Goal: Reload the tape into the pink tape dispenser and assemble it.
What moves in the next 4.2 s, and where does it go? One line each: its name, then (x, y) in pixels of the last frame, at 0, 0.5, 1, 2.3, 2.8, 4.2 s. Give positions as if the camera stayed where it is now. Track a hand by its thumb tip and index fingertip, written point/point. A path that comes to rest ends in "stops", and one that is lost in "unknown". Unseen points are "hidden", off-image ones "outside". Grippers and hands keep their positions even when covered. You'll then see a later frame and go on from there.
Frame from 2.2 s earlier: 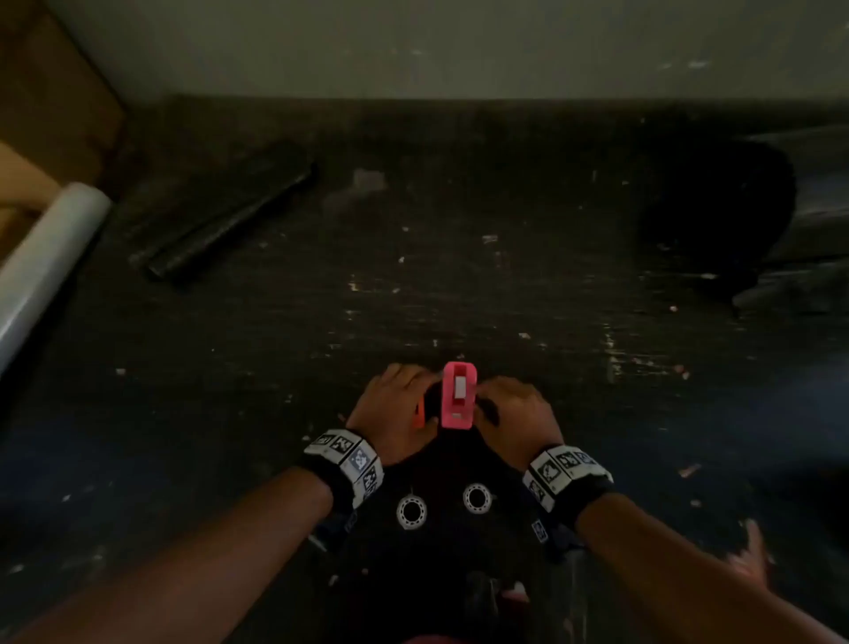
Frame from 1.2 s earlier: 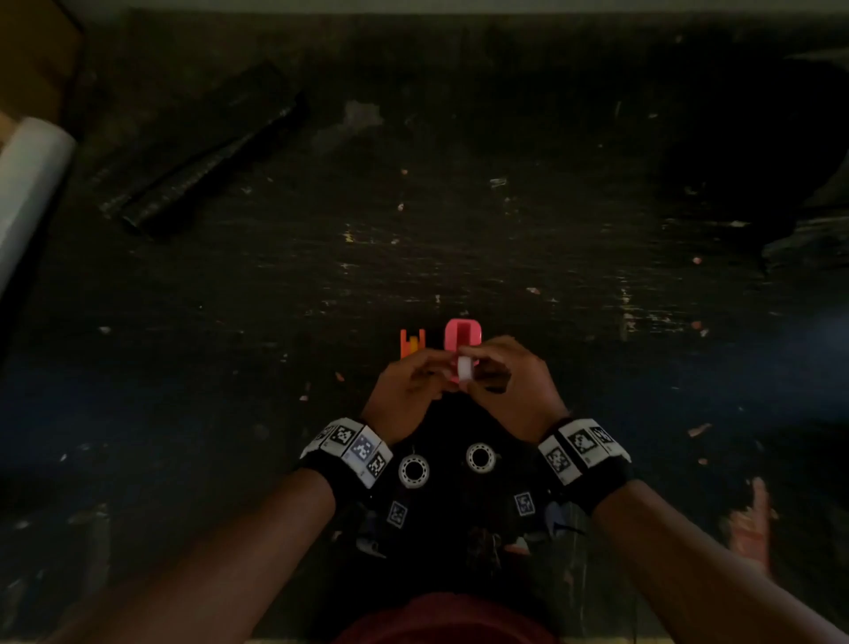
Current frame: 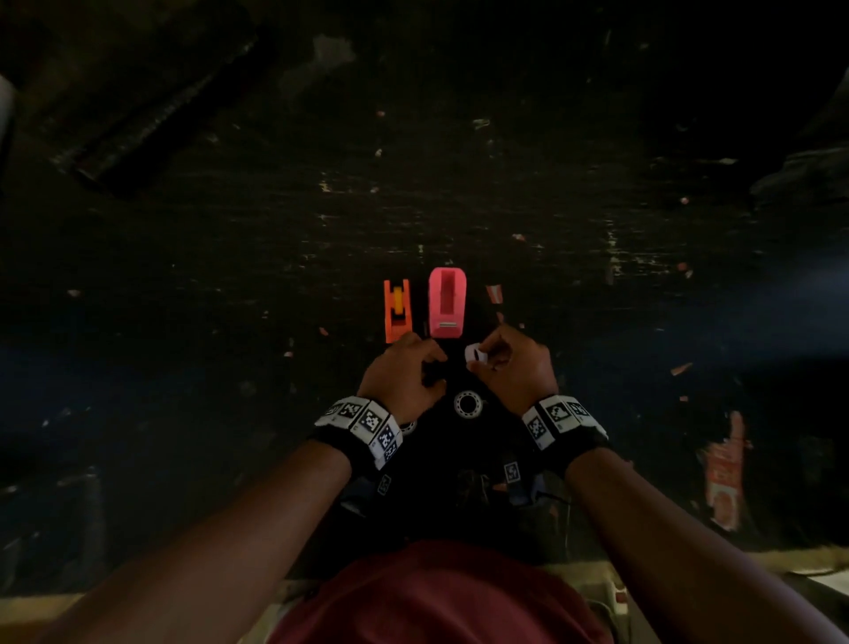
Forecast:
white tape roll with patterned core: (467, 404) (468, 404) (457, 360) (447, 348) (446, 343) (449, 291)
small dark tape spindle: (435, 370) (428, 377) (418, 363) (444, 347) (446, 343) hidden
left hand: (445, 383)/(446, 360) (433, 390)/(439, 372) (415, 378)/(418, 351) (445, 346)/(445, 328) (442, 352)/(443, 324) (456, 331)/(445, 269)
right hand: (471, 365)/(482, 352) (464, 423)/(461, 379) (458, 378)/(457, 341) (465, 341)/(451, 339) (457, 344)/(454, 327) (437, 282)/(446, 286)

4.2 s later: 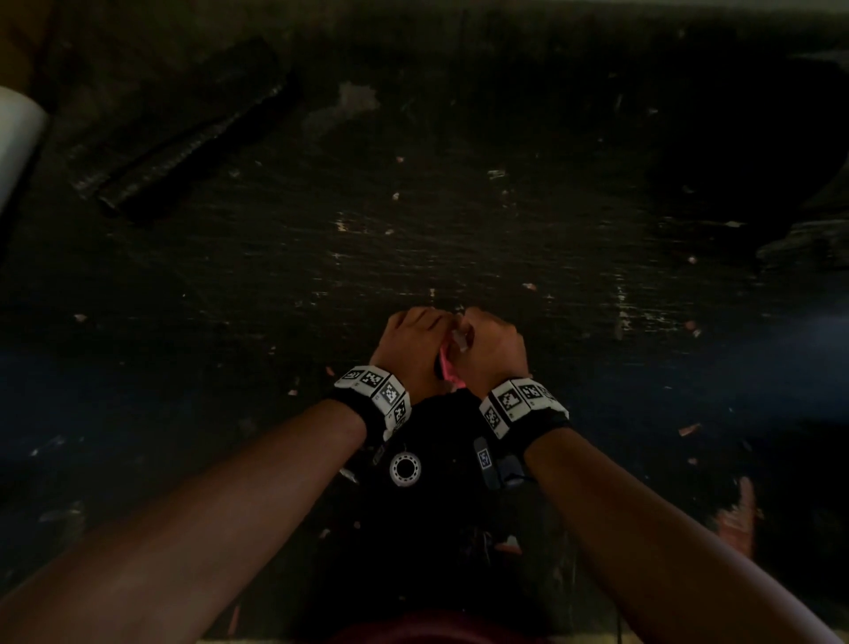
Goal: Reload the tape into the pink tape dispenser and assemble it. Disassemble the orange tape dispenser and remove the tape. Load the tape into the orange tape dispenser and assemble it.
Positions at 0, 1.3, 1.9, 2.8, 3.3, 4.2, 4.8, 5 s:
pink tape dispenser: (450, 361) (453, 349) (454, 348) stops
orange tape dispenser body: hidden hidden hidden (408, 357) (424, 359) (403, 398) (444, 406) (448, 410)
orange dispenser side cover: hidden hidden hidden (395, 355) (407, 360) (300, 425) stops
yellow tape roll: hidden hidden hidden (408, 345) (421, 343) (401, 370) (348, 463) hidden
left hand: (465, 381)/(457, 317) (461, 381)/(455, 311) (454, 380)/(456, 315) (401, 403)/(399, 318) (411, 399)/(410, 312) (400, 388)/(400, 354) (370, 486)/(366, 445) (416, 479)/(390, 448)
right hand: (449, 330)/(458, 334) (461, 355)/(458, 352) (459, 387)/(460, 396) (454, 379)/(458, 367) (435, 377)/(432, 312) (417, 409)/(406, 348) (453, 416)/(454, 355) (456, 422)/(460, 358)

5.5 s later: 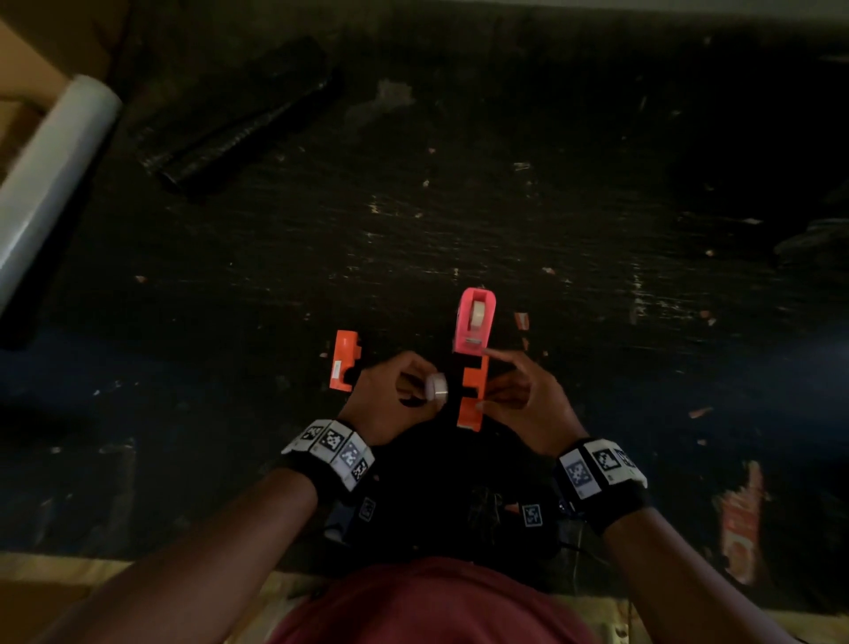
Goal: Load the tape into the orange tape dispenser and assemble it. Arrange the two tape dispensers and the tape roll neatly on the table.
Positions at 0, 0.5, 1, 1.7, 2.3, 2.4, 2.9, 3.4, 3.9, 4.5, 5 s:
pink tape dispenser: (474, 321) (474, 321) (474, 321) (474, 321) (474, 321) (474, 321) (464, 346) (477, 320) stops
orange tape dispenser body: (472, 393) (441, 385) (440, 373) (445, 368) (439, 358) (435, 353) (430, 314) stops
orange dispenser side cover: (345, 361) (345, 361) (345, 358) (422, 359) (425, 350) (423, 345) (419, 306) stops
white tape roll with patterned core: (436, 389) (438, 370) (443, 356) (447, 350) (442, 343) (438, 340) (431, 305) stops
left hand: (436, 409)/(431, 380) (436, 392)/(437, 344) (350, 378)/(345, 323) (420, 382)/(428, 319) (424, 372)/(432, 313) (422, 369)/(430, 310) (420, 325)/(425, 287) (418, 356)/(427, 288) (418, 349)/(431, 288) stops
right hand: (481, 410)/(482, 353) (448, 402)/(446, 344) (448, 388)/(451, 331) (453, 382)/(456, 326) (449, 375)/(452, 318) (443, 366)/(446, 314) (432, 326)/(439, 289) (429, 302)/(433, 293) (432, 303)/(430, 304) (434, 359)/(433, 363) (431, 347)/(441, 344)

